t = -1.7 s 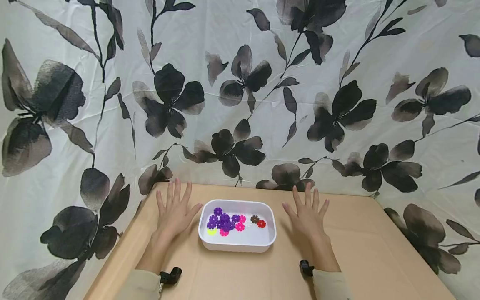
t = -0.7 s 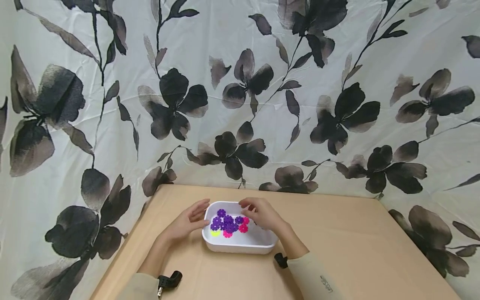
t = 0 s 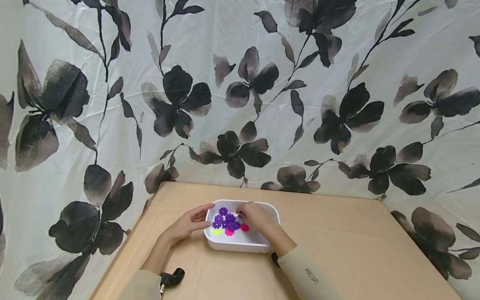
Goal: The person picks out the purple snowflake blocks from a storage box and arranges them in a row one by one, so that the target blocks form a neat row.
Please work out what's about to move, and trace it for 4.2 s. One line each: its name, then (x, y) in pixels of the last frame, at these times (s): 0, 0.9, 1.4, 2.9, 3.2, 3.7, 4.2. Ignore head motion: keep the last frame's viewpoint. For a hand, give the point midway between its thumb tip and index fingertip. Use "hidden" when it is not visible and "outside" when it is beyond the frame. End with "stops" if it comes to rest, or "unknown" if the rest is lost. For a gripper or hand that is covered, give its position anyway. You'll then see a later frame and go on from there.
purple snowflake block: (240, 219) (287, 207) (286, 228) hidden (285, 229) stops
right hand: (237, 216) (287, 207) (286, 228) (238, 210) (226, 214) (221, 224) (224, 217)

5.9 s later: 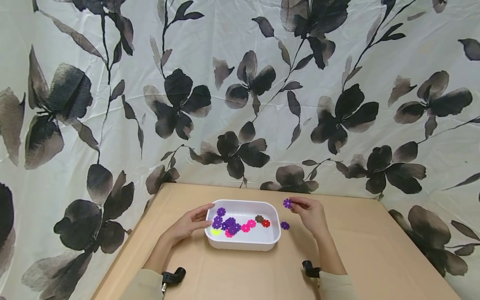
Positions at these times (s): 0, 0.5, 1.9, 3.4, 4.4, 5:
purple snowflake block: (287, 203) (293, 211) (294, 226) stops
right hand: (290, 203) (296, 210) (297, 224) (231, 219) (228, 232) (230, 234)

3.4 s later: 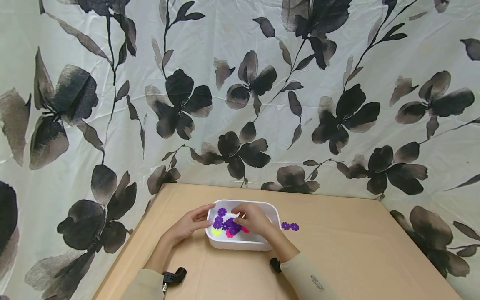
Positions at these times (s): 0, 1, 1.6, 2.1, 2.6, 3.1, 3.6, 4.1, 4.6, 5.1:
purple snowflake block: (233, 229) (233, 228) (235, 228) (241, 222) (261, 208) (290, 203) (302, 216) (303, 228) stops
right hand: (231, 219) (229, 232) (231, 234) (238, 222) (261, 209) (290, 203) (302, 215) (305, 228) (302, 218) (264, 205)

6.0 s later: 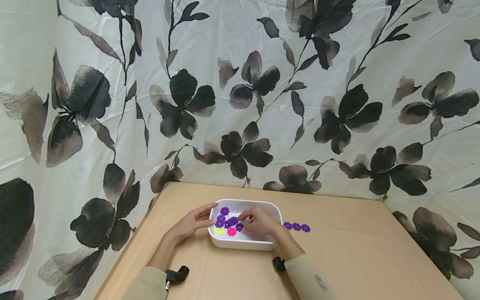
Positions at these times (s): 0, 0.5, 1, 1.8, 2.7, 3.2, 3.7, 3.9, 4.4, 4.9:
purple snowflake block: (239, 227) (240, 227) (240, 228) (240, 230) (253, 207) (284, 204) (303, 207) (311, 214) (315, 223) (314, 228)
right hand: (239, 226) (237, 230) (239, 231) (238, 231) (253, 209) (286, 204) (306, 208) (312, 213) (316, 225) (315, 230)

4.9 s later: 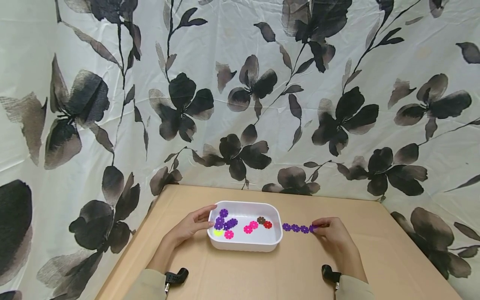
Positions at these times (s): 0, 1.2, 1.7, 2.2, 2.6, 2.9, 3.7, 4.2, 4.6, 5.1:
purple snowflake block: (231, 223) (231, 223) (231, 223) (232, 223) (233, 223) (233, 224) (233, 224) (241, 217) (259, 213) (294, 206)
right hand: (313, 230) (251, 213) (230, 222) (227, 227) (229, 229) (231, 229) (229, 226) (239, 218) (259, 215) (294, 206)

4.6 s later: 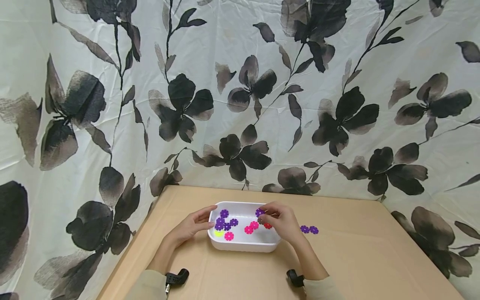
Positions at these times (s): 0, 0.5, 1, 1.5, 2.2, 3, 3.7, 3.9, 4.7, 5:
purple snowflake block: (259, 212) (294, 206) (316, 213) (322, 226) (322, 230) stops
right hand: (259, 215) (295, 206) (318, 213) (325, 228) (325, 232) (306, 212) (263, 210) (251, 212) (231, 221) (230, 224)

